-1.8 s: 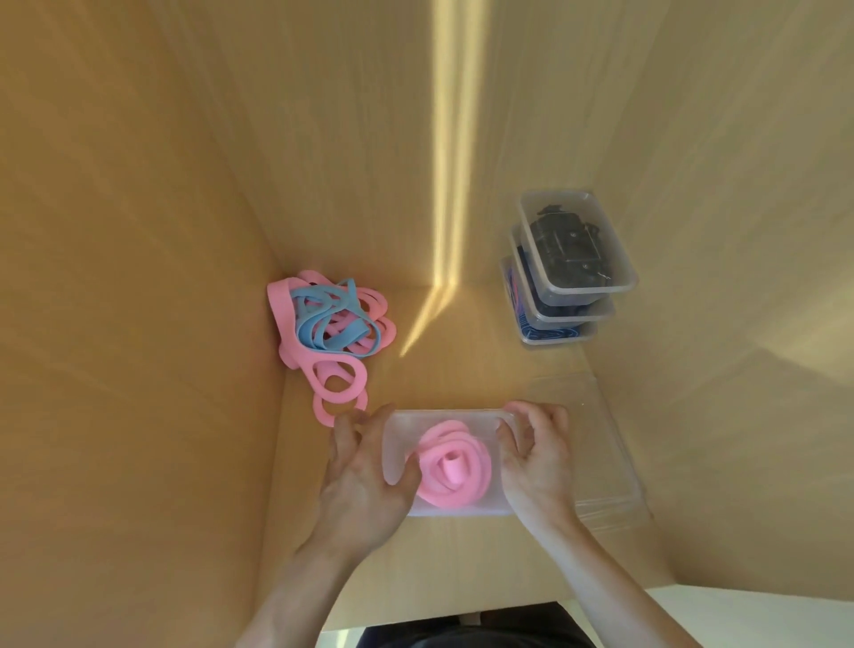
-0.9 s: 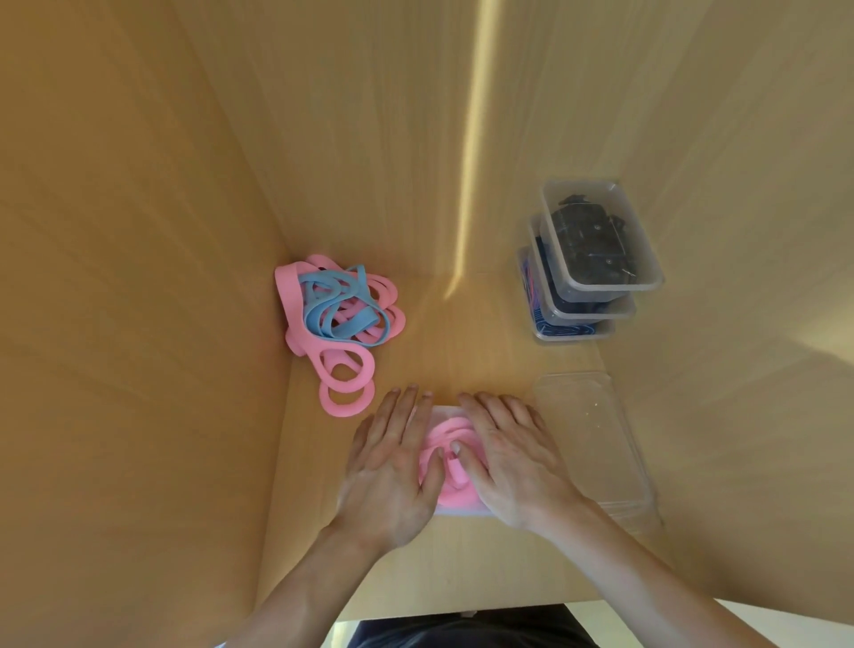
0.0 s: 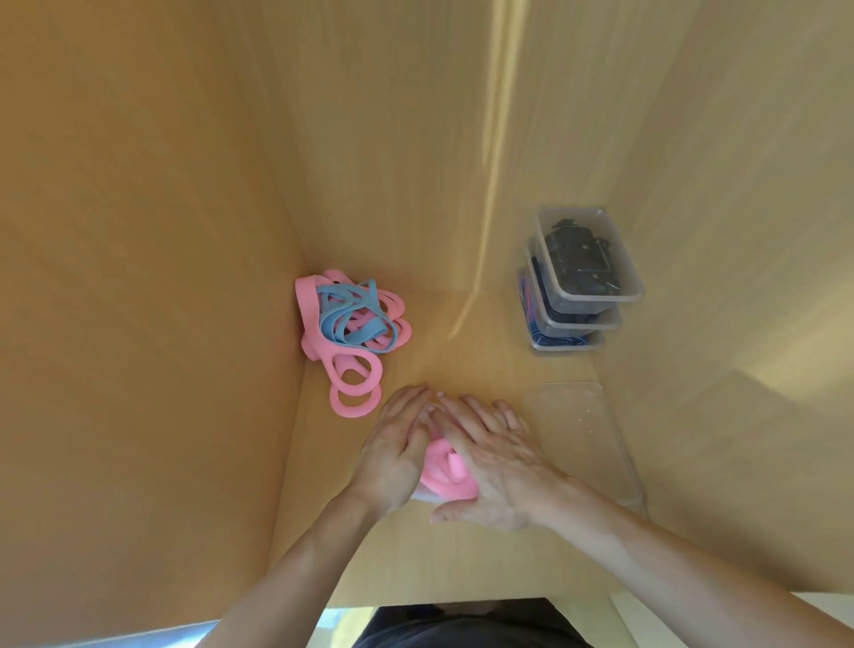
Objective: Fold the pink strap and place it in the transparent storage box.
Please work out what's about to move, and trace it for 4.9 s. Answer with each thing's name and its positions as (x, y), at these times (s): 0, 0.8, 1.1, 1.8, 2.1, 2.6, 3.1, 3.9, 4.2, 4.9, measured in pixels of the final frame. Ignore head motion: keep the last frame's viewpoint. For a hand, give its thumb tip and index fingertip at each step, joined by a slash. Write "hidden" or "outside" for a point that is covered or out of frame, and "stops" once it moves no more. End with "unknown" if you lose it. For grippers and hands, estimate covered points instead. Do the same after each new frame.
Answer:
clear lidded box with coiled pink strap: (451, 461) (453, 441) (456, 425) (480, 395) (464, 366) (467, 333) (562, 242) (605, 223) (614, 220) (614, 220)
left hand: (417, 421)/(430, 393) (389, 392)/(406, 381) (392, 384)/(408, 366) (449, 369)/(440, 319) (420, 335)/(440, 326) (413, 297)/(449, 304) (436, 308)/(455, 302) (374, 383)/(385, 363) (332, 418)/(321, 407) (361, 416)/(358, 377)
right hand: (432, 514)/(435, 405) (437, 481)/(443, 394) (436, 462)/(447, 374) (474, 363)/(470, 336) (501, 371)/(477, 333) (501, 386)/(524, 297) (572, 310)/(598, 247) (629, 290)/(636, 239) (593, 315)/(589, 267) (463, 372)/(442, 357)

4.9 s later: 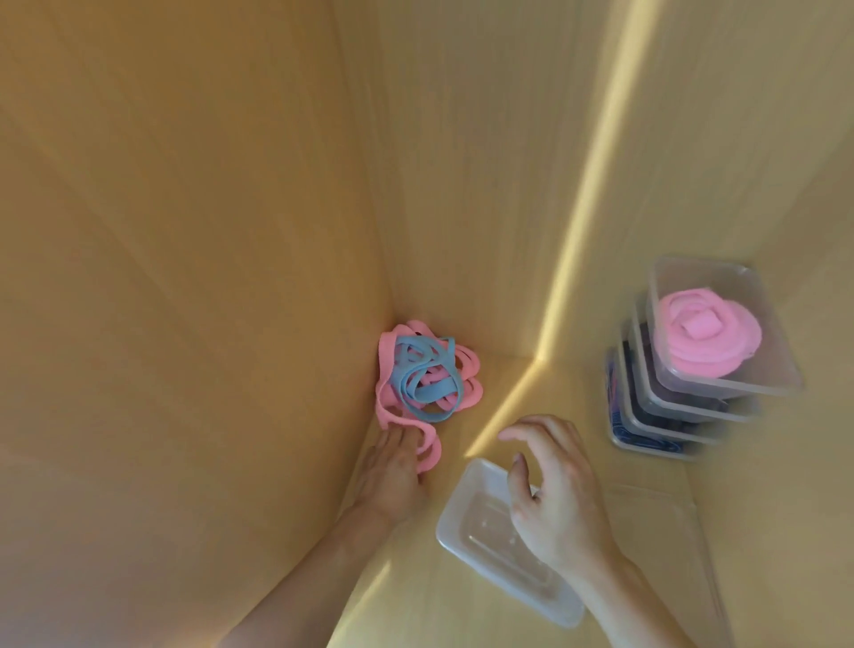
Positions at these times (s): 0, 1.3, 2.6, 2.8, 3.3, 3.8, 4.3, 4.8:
pink strap with loop handles: (394, 414) (403, 320) (513, 255) (533, 272) (571, 241) (601, 206) (611, 230) (610, 227)
left hand: (418, 470)/(422, 430) (371, 281)/(381, 276) (518, 134)/(547, 84) (544, 131)/(569, 107) (554, 185)/(561, 130) (565, 253)/(621, 248) (601, 303)/(625, 296) (518, 347)/(540, 333)
right hand: (522, 459)/(503, 439) (529, 432)/(508, 429) (590, 153)/(590, 108) (578, 140)/(579, 112) (609, 84)/(617, 28) outside (630, 91)/(648, 34) (636, 84)/(647, 49)

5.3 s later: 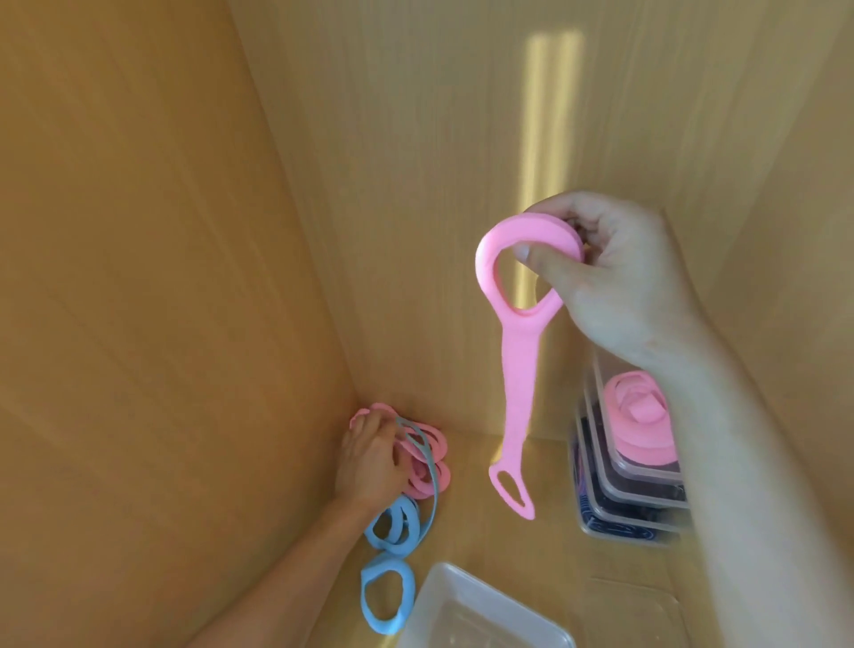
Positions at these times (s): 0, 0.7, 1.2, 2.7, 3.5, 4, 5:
pink strap with loop handles: (520, 350) (514, 354) (507, 370) (532, 376) (530, 378) (480, 351) (506, 353)
pink strap with loop handles: (424, 448) (430, 441) (400, 366) (500, 397) (497, 407) (465, 382) (496, 359)
blue strap with loop handles: (395, 537) (396, 524) (380, 483) (401, 563) stops
left hand: (391, 451)/(398, 444) (427, 428)/(414, 441) (387, 320)/(393, 327) (508, 246)/(524, 249) (518, 211)/(536, 261) (418, 246)/(470, 259) (481, 356)/(513, 336)
right hand: (516, 247)/(513, 228) (503, 269)/(498, 251) (495, 276)/(491, 258) (525, 268)/(538, 228) (539, 251)/(568, 192) (464, 247)/(476, 226) (597, 383)/(635, 310)

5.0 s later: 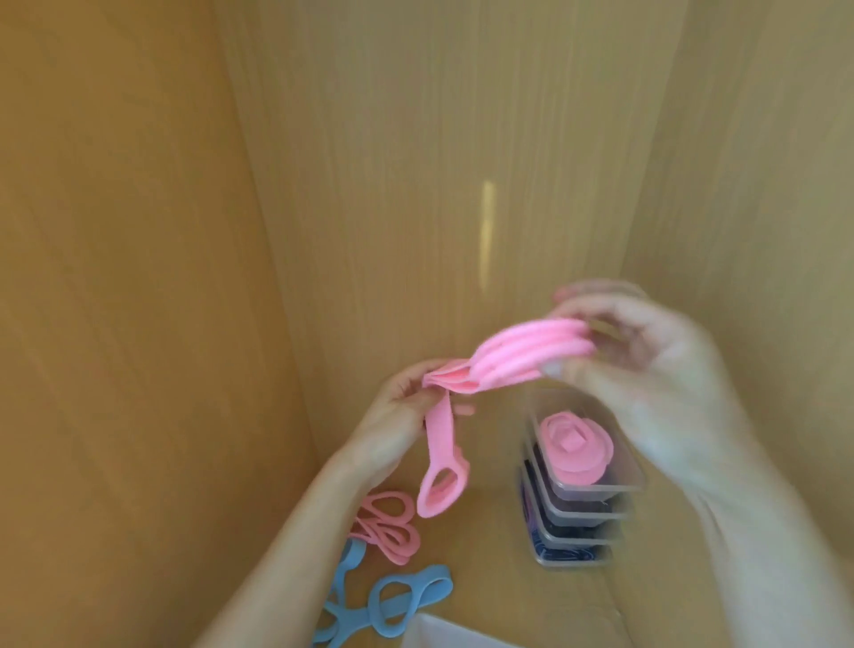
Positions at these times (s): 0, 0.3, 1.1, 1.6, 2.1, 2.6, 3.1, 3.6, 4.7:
pink strap with loop handles: (464, 375) (484, 418) (509, 446) (473, 469) (501, 488) (495, 508) (495, 504) (507, 490) (494, 513)
pink strap with loop handles: (458, 381) (479, 428) (511, 455) (476, 480) (501, 488) (495, 508) (495, 504) (507, 490) (494, 513)
left hand: (438, 391)/(462, 372) (439, 357)/(473, 331) (486, 381)/(524, 357) (421, 397)/(443, 372) (430, 442)/(465, 469) (507, 515)/(503, 496) (491, 504)/(499, 472) (510, 494)/(498, 476) (475, 510)/(465, 495)
right hand: (533, 369)/(548, 322) (537, 524)/(546, 502) (510, 519)/(537, 465) (517, 542)/(494, 493) (522, 494)/(511, 469) (501, 500)/(493, 466) (505, 501)/(497, 470) (521, 484)/(513, 456) (508, 516)/(505, 496)

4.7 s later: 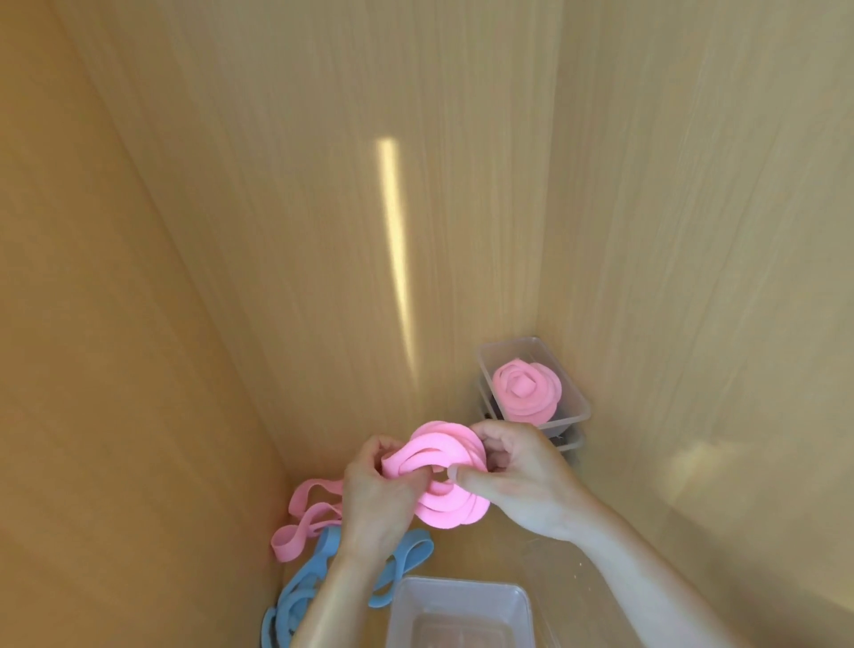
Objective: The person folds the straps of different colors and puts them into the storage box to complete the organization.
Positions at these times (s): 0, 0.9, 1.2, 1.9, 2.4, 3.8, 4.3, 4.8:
pink strap with loop handles: (440, 474) (441, 485) (450, 495) (454, 509) (451, 529) (452, 505) (435, 498) (445, 504)
pink strap with loop handles: (440, 474) (441, 485) (450, 495) (454, 509) (451, 529) (452, 505) (435, 498) (445, 504)
left hand: (424, 475)/(411, 463) (440, 490)/(425, 469) (446, 500)/(437, 464) (457, 501)/(461, 491) (454, 514)/(449, 510) (463, 494)/(440, 482) (437, 486)/(427, 484) (426, 457)/(442, 484)
right hand: (452, 474)/(448, 455) (457, 476)/(451, 458) (464, 488)/(455, 465) (467, 496)/(454, 471) (468, 533)/(444, 496) (468, 515)/(449, 479) (442, 500)/(435, 452) (460, 519)/(447, 469)

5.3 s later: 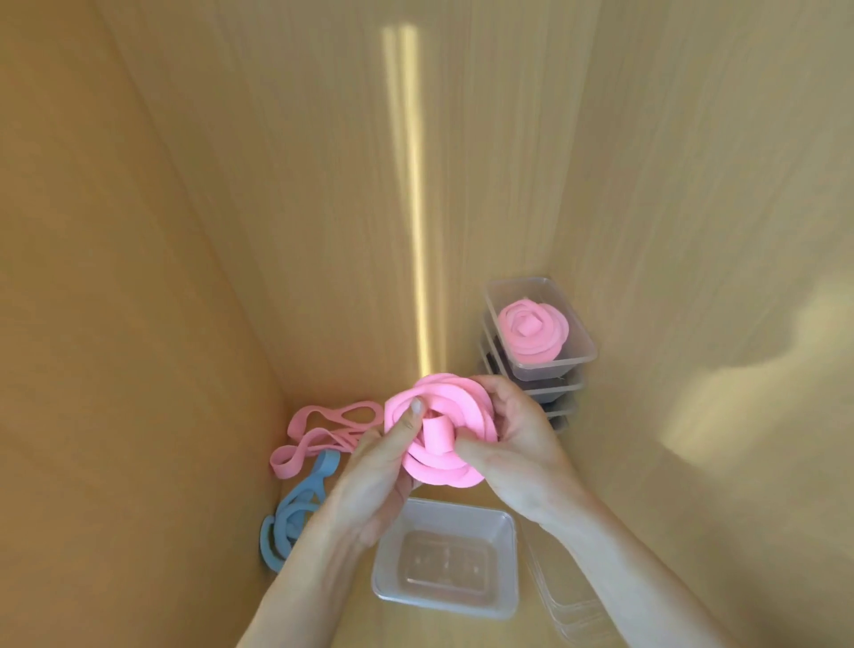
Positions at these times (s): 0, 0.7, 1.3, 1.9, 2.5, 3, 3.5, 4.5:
open transparent storage box: (446, 559) (446, 559) (446, 559) (446, 559) (446, 559) (446, 559) (501, 611) (401, 543)
pink strap with loop handles: (440, 429) (437, 447) (429, 446) (433, 453) (445, 481) (450, 551) (442, 576) (440, 575)
pink strap with loop handles: (440, 429) (437, 447) (429, 446) (433, 453) (445, 481) (450, 551) (442, 576) (440, 575)
left hand: (433, 402)/(449, 411) (420, 415)/(466, 428) (444, 431)/(450, 443) (442, 443)/(449, 447) (447, 471)/(457, 467) (441, 546)/(432, 524) (437, 570)/(427, 527) (449, 606)/(439, 554)
right hand: (448, 440)/(453, 392) (454, 451)/(449, 407) (427, 466)/(444, 444) (444, 473)/(445, 451) (452, 482)/(474, 455) (459, 569)/(475, 538) (441, 557)/(456, 532) (522, 556)/(527, 550)

